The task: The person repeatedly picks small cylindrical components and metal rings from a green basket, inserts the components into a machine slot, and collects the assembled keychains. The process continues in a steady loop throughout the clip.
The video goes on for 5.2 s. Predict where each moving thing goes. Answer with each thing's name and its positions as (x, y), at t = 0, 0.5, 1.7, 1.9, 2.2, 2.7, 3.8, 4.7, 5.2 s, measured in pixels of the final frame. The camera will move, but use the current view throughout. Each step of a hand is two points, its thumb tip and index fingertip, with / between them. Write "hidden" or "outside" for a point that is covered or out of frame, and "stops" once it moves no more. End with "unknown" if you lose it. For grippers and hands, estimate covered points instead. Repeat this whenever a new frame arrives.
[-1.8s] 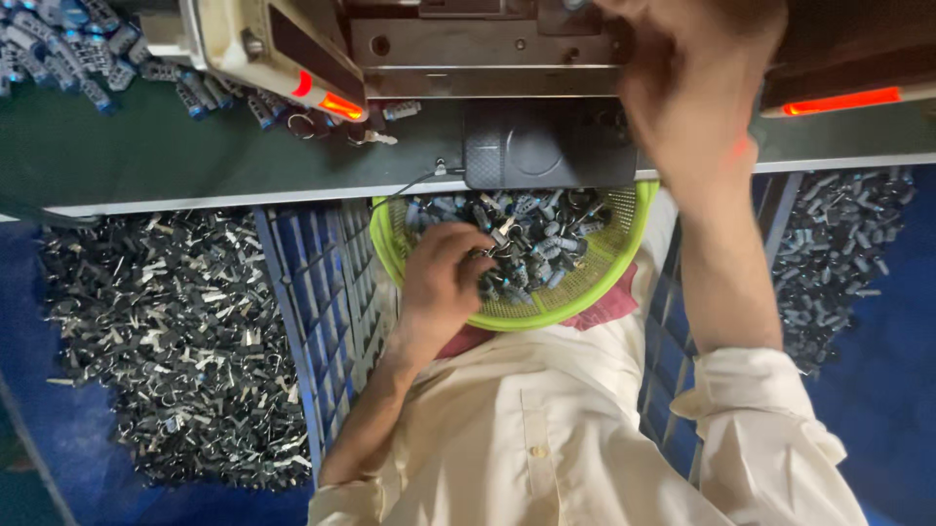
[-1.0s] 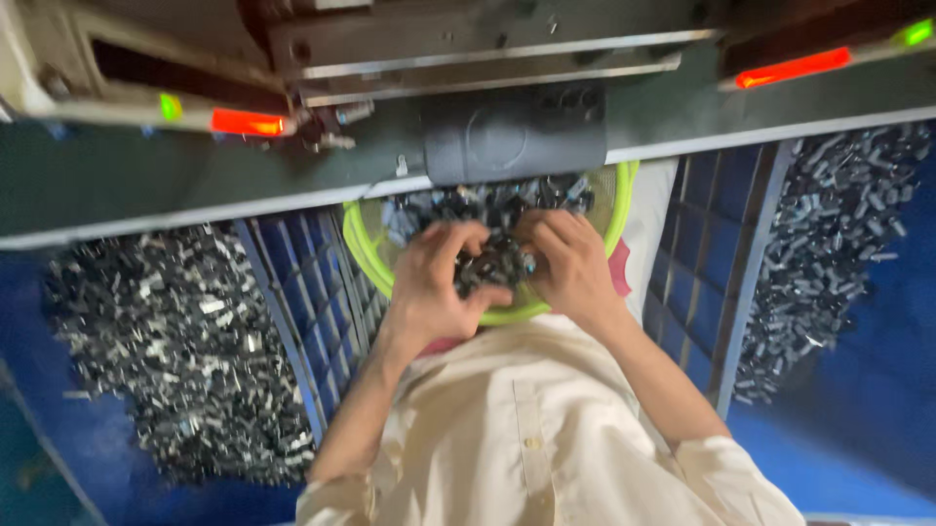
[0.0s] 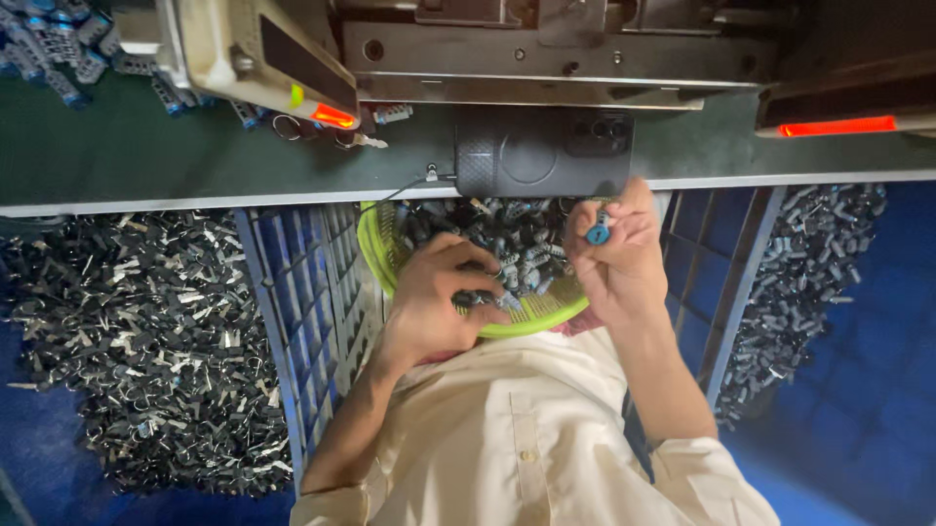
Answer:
grey lock cylinder with blue cap: (598, 231) (542, 283) hidden hidden hidden (415, 101) (412, 296) hidden hidden
left hand: (499, 308)/(496, 287) (551, 287)/(554, 261) unknown
right hand: (588, 229)/(618, 213) (544, 283)/(555, 265) (528, 243)/(535, 233) (532, 241)/(537, 231) (528, 245)/(536, 238) (527, 256)/(531, 250) (588, 251)/(579, 245) outside (523, 278)/(520, 253)

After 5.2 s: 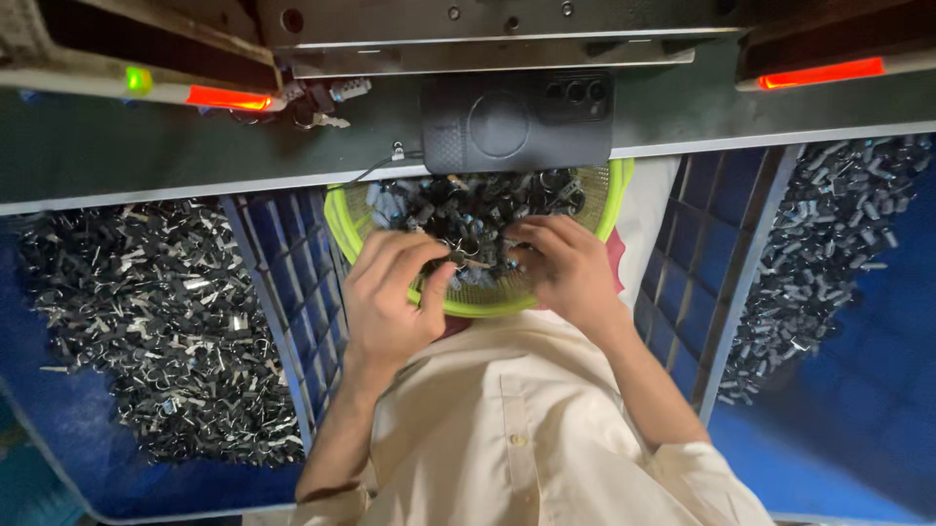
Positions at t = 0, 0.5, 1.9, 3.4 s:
left hand: (453, 262)/(443, 248) (471, 251)/(464, 227) (468, 246)/(458, 254) (471, 247)/(471, 236)
right hand: (518, 254)/(513, 229) (508, 242)/(497, 231) (545, 163)/(538, 158) (597, 62)/(615, 45)

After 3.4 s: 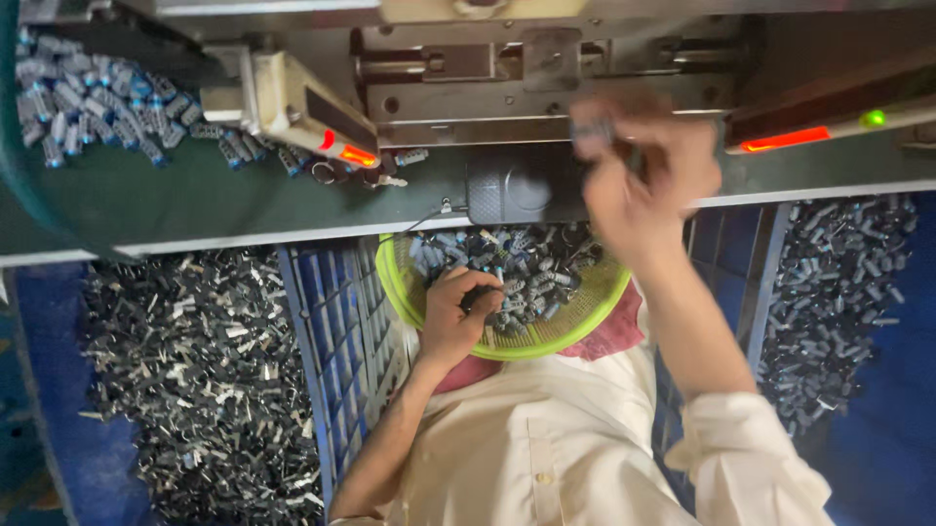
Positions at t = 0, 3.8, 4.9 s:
left hand: (497, 297)/(497, 287) (488, 305)/(478, 285) (478, 305)/(474, 288)
right hand: (611, 136)/(626, 123) outside/(757, 524) (498, 309)/(492, 294)

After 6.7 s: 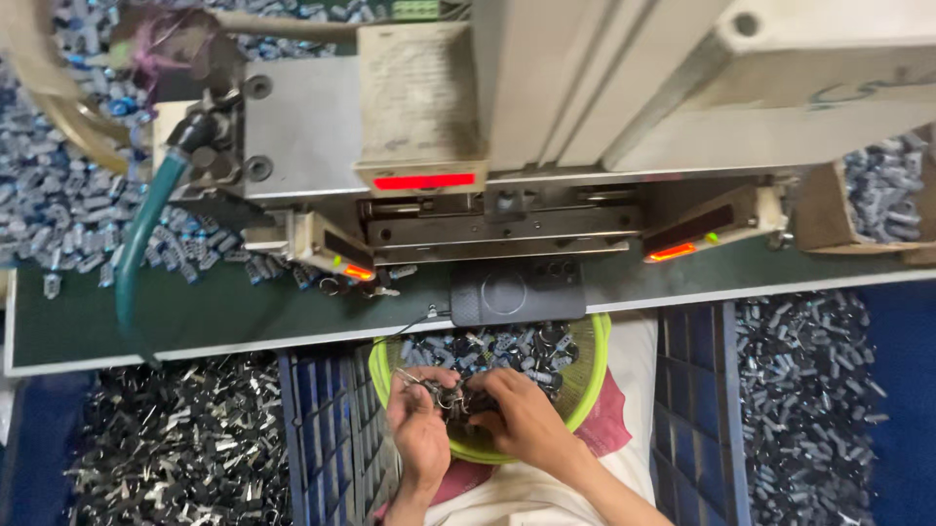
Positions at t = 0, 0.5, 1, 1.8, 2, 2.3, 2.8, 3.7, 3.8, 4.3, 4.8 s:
grey lock cylinder: hidden (493, 386) (543, 330) (494, 203) (524, 199) (524, 199) (524, 199) hidden hidden hidden hidden
grey lock cylinder: hidden hidden hidden hidden hidden hidden (489, 388) (519, 207) (524, 180) (510, 201) (510, 201)
bunch of black-headed keys on rings: (448, 399) (461, 401) (451, 395) (446, 391) (445, 396) (443, 394) (446, 401) (467, 407) (468, 410) (461, 408) (454, 406)
left hand: (417, 387)/(434, 378) (483, 399)/(472, 386) (473, 384)/(469, 380) (467, 374)/(460, 363) (460, 378)/(451, 364) (459, 382)/(445, 364) (465, 398)/(453, 374) (482, 408)/(473, 383) (486, 416)/(473, 382) (481, 406)/(483, 397) (473, 392)/(469, 382)
right hand: (479, 421)/(476, 390) (497, 393)/(489, 373) (539, 332)/(555, 318) (519, 205)/(504, 188) (550, 294)/(523, 271) (486, 400)/(487, 370) (497, 383)/(513, 365) (531, 176)/(531, 169) (533, 189)/(527, 181) (535, 345)/(524, 342) (497, 405)/(489, 374)

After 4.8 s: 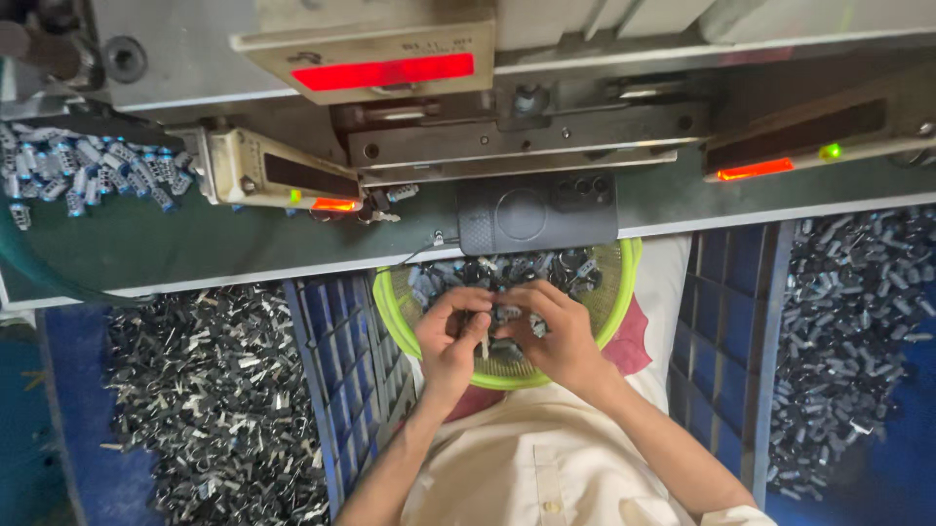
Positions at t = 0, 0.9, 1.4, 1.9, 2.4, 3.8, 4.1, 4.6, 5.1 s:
grey lock cylinder: (506, 313) (598, 156) (535, 94) (535, 94) hidden hidden hidden hidden hidden
grey lock cylinder: hidden hidden hidden hidden (479, 337) (550, 88) (547, 92) (547, 92) hidden
bunch of black-headed keys on rings: (468, 329) (453, 323) (446, 340) (437, 368) (450, 367) (450, 362) (435, 354) (436, 371) (423, 367)
left hand: (487, 315)/(483, 305) (475, 316)/(467, 306) (451, 304)/(444, 293) (403, 327)/(402, 320) (459, 369)/(453, 348) (472, 385)/(464, 359) (448, 369)/(449, 355) (446, 357)/(443, 346) (416, 357)/(421, 354)
right hand: (512, 328)/(504, 298) (599, 159)/(607, 154) (592, 166)/(570, 157) (491, 364)/(487, 342) (504, 345)/(488, 339) (549, 77)/(541, 80) (532, 195)/(542, 195) (489, 347)/(467, 336) (563, 281)/(593, 280)

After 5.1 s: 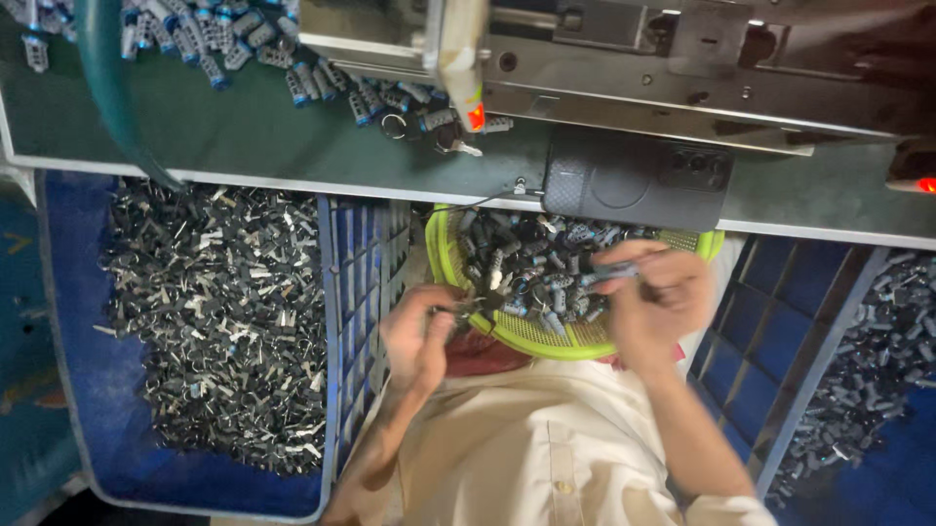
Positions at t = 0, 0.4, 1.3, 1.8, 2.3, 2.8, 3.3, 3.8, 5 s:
grey lock cylinder: (611, 272) (719, 19) (702, 37) (702, 37) (702, 37) hidden hidden hidden hidden
grey lock cylinder: hidden hidden hidden hidden (564, 290) (709, 80) (685, 36) (676, 53) hidden
grey lock cylinder with blue cap: hidden hidden hidden hidden hidden hidden hidden (552, 303) (598, 280)
bunch of black-headed keys on rings: (450, 317) (440, 335) hidden hidden hidden hidden hidden hidden hidden
black-headed key on ring: hidden hidden hidden hidden hidden hidden hidden (526, 302) (312, 346)
left hand: (446, 305)/(451, 303) (397, 290)/(409, 291) (471, 307)/(489, 284) (516, 284)/(521, 272) (552, 312)/(549, 299) (508, 300)/(519, 302) (509, 296)/(511, 302) (516, 314)/(508, 294) (351, 428)/(367, 420)
right hand: (619, 260)/(657, 265) (750, 47)/(787, 10) (719, 156)/(700, 149) (550, 305)/(562, 286) (564, 294)/(597, 280) (699, 107)/(715, 104) (714, 20)/(723, 27) (549, 307)/(548, 284) (601, 275)/(615, 264)

